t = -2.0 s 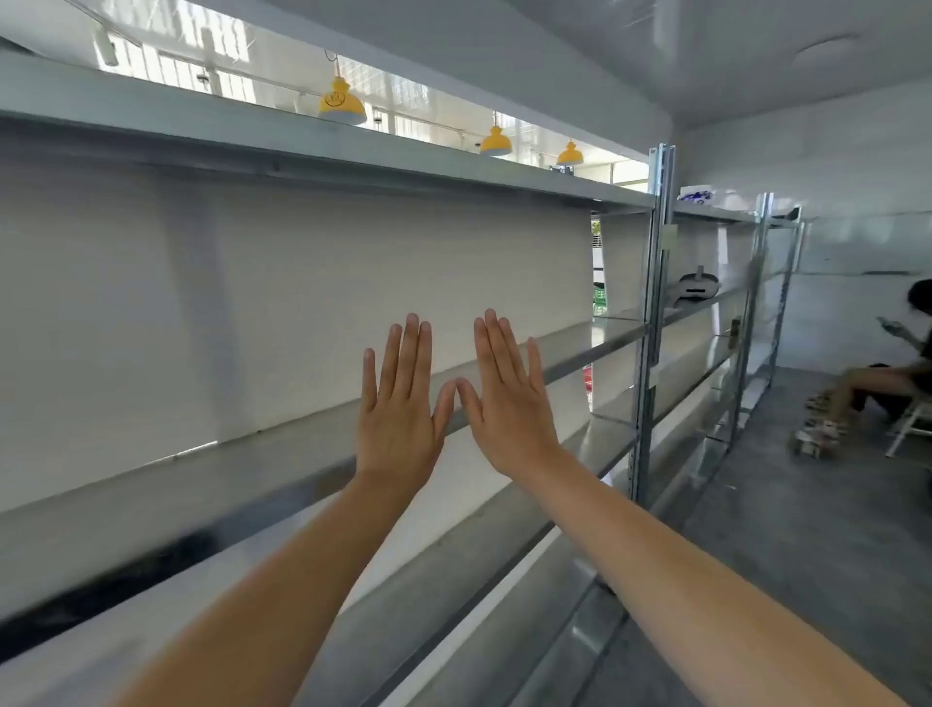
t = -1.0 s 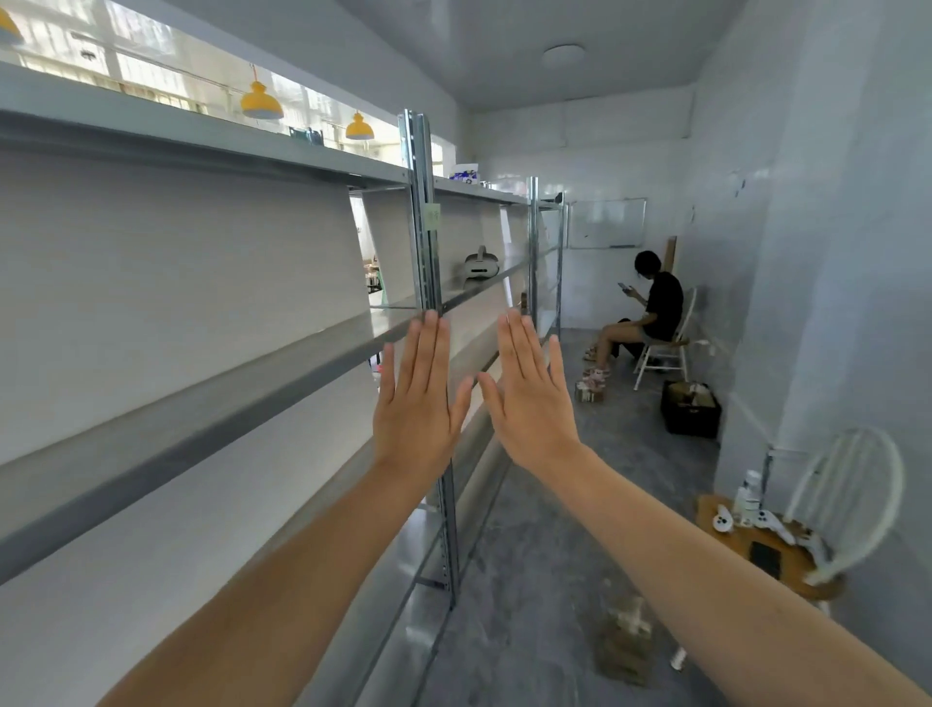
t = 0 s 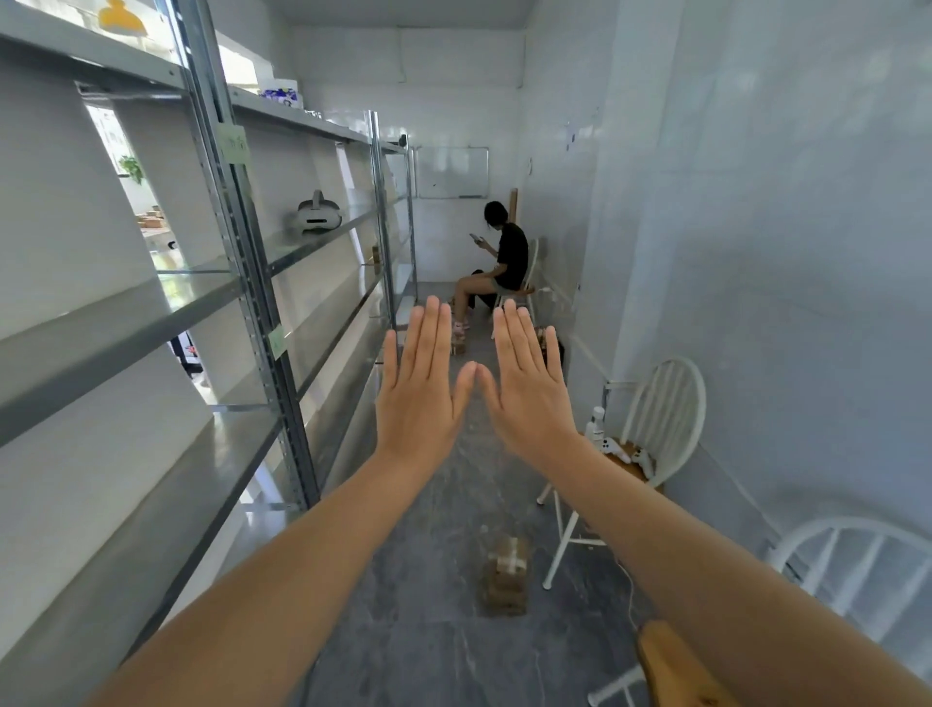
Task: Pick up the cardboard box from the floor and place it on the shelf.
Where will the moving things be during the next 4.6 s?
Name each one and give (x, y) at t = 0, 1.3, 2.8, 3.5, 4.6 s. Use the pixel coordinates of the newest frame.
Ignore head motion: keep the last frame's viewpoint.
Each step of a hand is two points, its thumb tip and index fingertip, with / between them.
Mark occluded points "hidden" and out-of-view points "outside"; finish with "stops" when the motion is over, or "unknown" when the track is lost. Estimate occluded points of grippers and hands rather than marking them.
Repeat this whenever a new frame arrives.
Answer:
left hand: (466, 363)/(436, 311) (489, 342)/(472, 307) (512, 330)/(500, 304) (496, 324)/(486, 301) (530, 322)/(518, 305)
right hand: (483, 362)/(505, 313) (497, 347)/(514, 316) (518, 329)/(530, 308) (501, 323)/(514, 305) (534, 324)/(540, 311)

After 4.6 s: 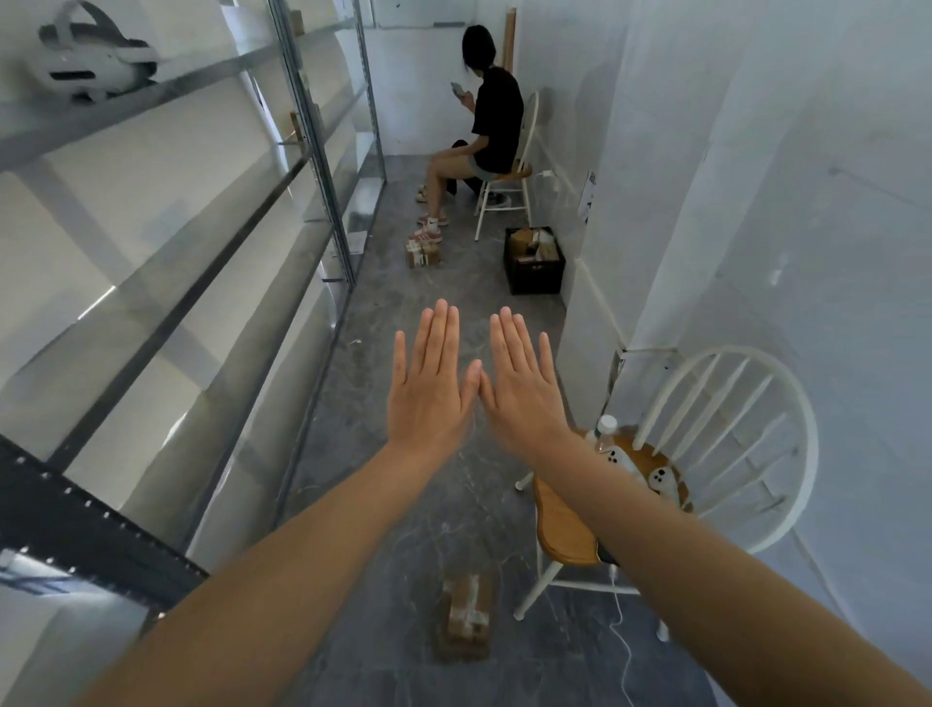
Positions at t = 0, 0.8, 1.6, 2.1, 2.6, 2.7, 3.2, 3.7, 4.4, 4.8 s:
small taped cardboard box with green note and shipping label: (467, 608) (467, 608) (467, 608) (470, 609) (459, 603) (451, 594) (392, 550) (267, 561) outside hidden
left hand: (471, 362)/(445, 312) (451, 465)/(434, 432) (440, 562)/(428, 542) (442, 593)/(438, 596) (437, 594)/(449, 605) (426, 585)/(439, 597) (359, 554)/(374, 559) (217, 574)/(245, 565) outside unknown
right hand: (482, 365)/(500, 319) (464, 466)/(476, 431) (478, 551)/(488, 531) (490, 588)/(501, 584) (479, 578)/(475, 589) (469, 569)/(465, 579) (410, 519)/(405, 533) (288, 509)/(276, 529) outside unknown

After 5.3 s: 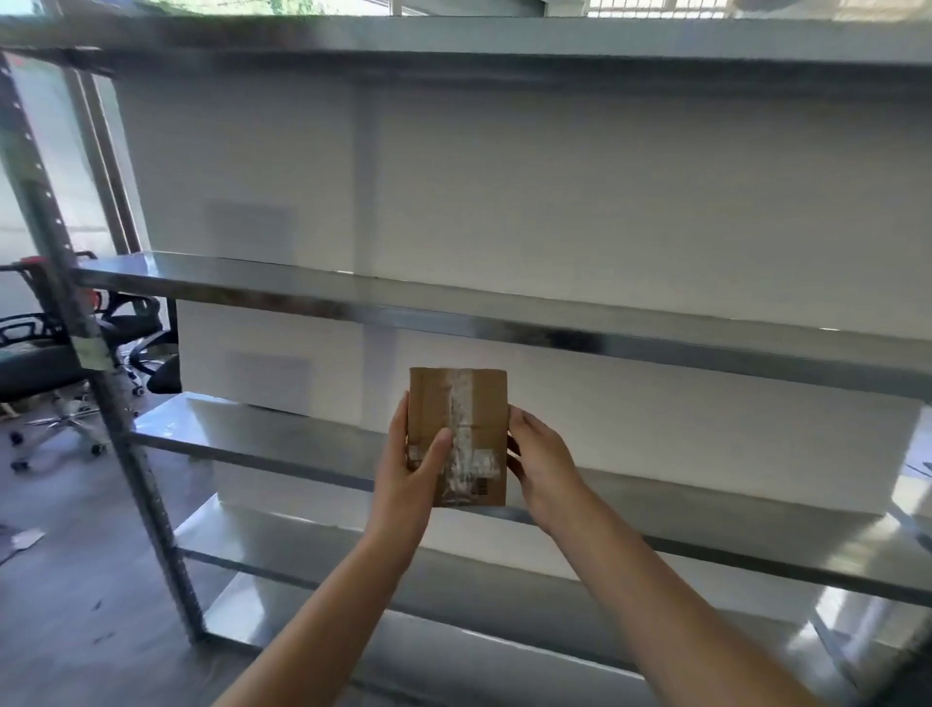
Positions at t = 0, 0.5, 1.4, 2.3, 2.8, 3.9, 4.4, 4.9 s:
small taped cardboard box with green note and shipping label: (459, 436) (380, 434) (417, 411) (425, 418) (421, 407) (393, 428) (404, 414) (401, 442)
left hand: (447, 430)/(416, 392) (359, 430)/(341, 401) (358, 411)/(372, 411) (372, 427)/(380, 412) (369, 432)/(379, 416) (332, 439)/(360, 429) (362, 447)/(373, 429) (355, 457)/(376, 441)
right hand: (508, 412)/(484, 413) (427, 409)/(413, 417) (466, 383)/(452, 402) (473, 395)/(459, 411) (463, 403)/(451, 402) (439, 427)/(446, 399) (447, 445)/(450, 395) (419, 459)/(454, 389)

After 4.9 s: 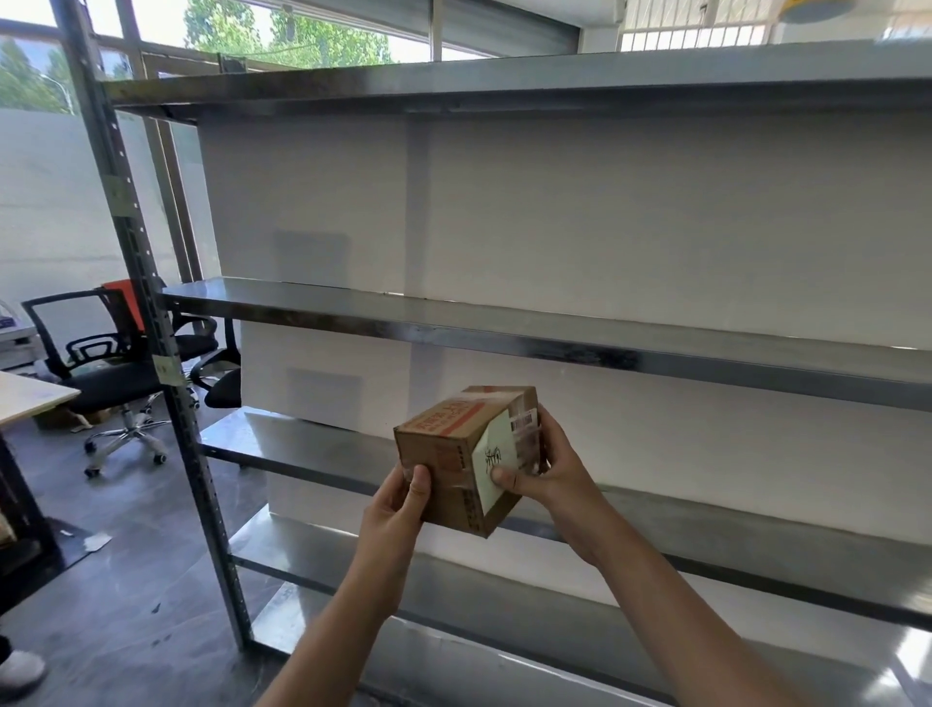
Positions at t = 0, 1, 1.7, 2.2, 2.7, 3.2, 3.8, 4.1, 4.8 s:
small taped cardboard box with green note and shipping label: (467, 458) (451, 451) (339, 464) (224, 455) (195, 426) (165, 427) (52, 432) (25, 431) (118, 387)
left hand: (427, 471)/(443, 456) (380, 443)/(386, 438) (256, 469)/(274, 462) (136, 470)/(170, 467) (123, 441)/(144, 438) (96, 444)/(123, 442) outside/(3, 447) outside (71, 390)/(89, 391)
right hand: (489, 474)/(517, 407) (519, 432)/(502, 439) (408, 436)/(393, 430) (290, 417)/(271, 431) (250, 396)/(228, 404) (220, 399)/(198, 405) (119, 405)/(103, 410) (86, 408)/(87, 407) (166, 378)/(164, 377)

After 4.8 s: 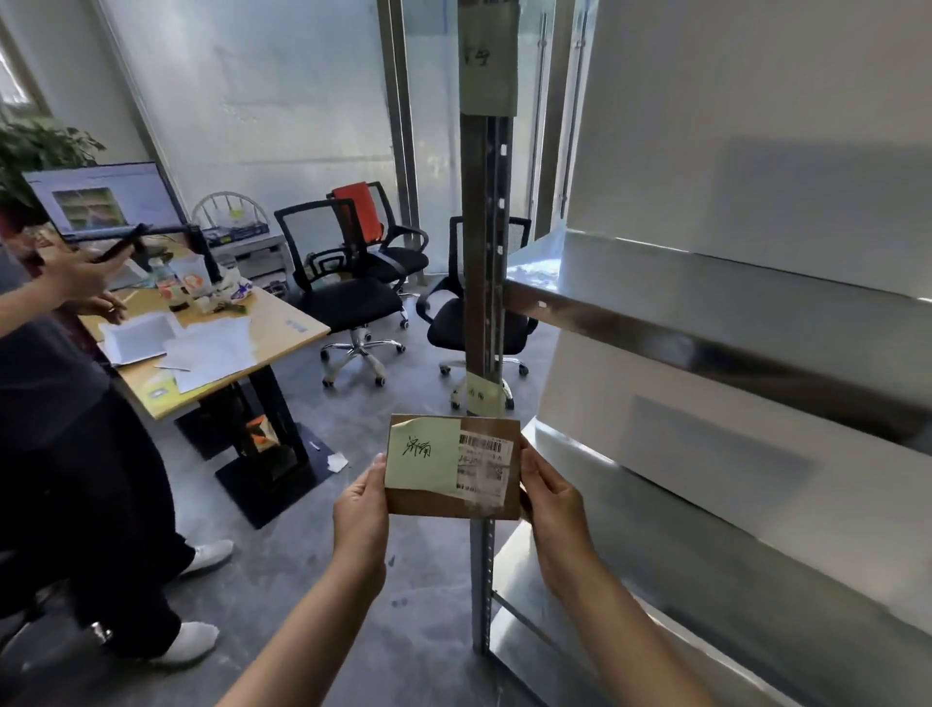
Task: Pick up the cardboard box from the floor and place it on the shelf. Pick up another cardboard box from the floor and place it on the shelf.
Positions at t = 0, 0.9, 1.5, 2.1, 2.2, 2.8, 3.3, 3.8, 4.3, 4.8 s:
small taped cardboard box with green note and shipping label: (453, 466) (481, 476) (519, 507) (589, 502) (595, 500) (606, 482) stops
left hand: (384, 456)/(409, 461) (424, 444)/(445, 454) (468, 470)/(486, 485) (534, 474)/(554, 473) (539, 476)/(561, 473) (556, 464)/(576, 462) (557, 463)/(573, 472) (550, 433)/(564, 448) (722, 501)/(733, 468) outside
right hand: (522, 454)/(508, 439) (533, 477)/(532, 461) (567, 523)/(566, 504) (643, 520)/(641, 506) (650, 513)/(648, 498) (654, 488)/(641, 477) (664, 503)/(642, 495) (665, 501)/(658, 504) (811, 583)/(845, 583) unknown

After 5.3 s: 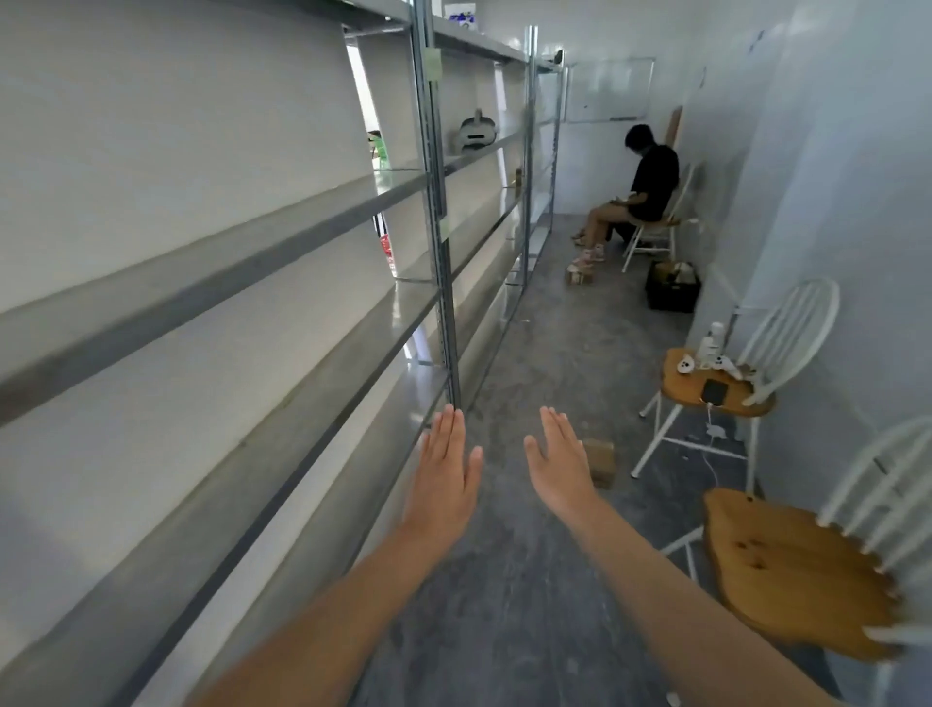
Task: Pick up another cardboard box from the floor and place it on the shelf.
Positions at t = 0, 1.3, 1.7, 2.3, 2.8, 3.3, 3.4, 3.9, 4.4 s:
left hand: (474, 445)/(453, 404) (542, 352)/(534, 327) (580, 348)/(572, 325) (642, 323)/(630, 303) (648, 318)/(636, 300) (636, 301)/(627, 285) (630, 297)/(622, 282) (621, 283)/(615, 270) (635, 275)/(628, 263)
right hand: (532, 434)/(546, 407) (578, 362)/(599, 349) (607, 356)/(624, 347) (661, 327)/(671, 320) (661, 326)/(670, 319) (648, 309)/(657, 305) (643, 303)/(653, 299) (633, 291)/(644, 287) (645, 281)/(655, 277)

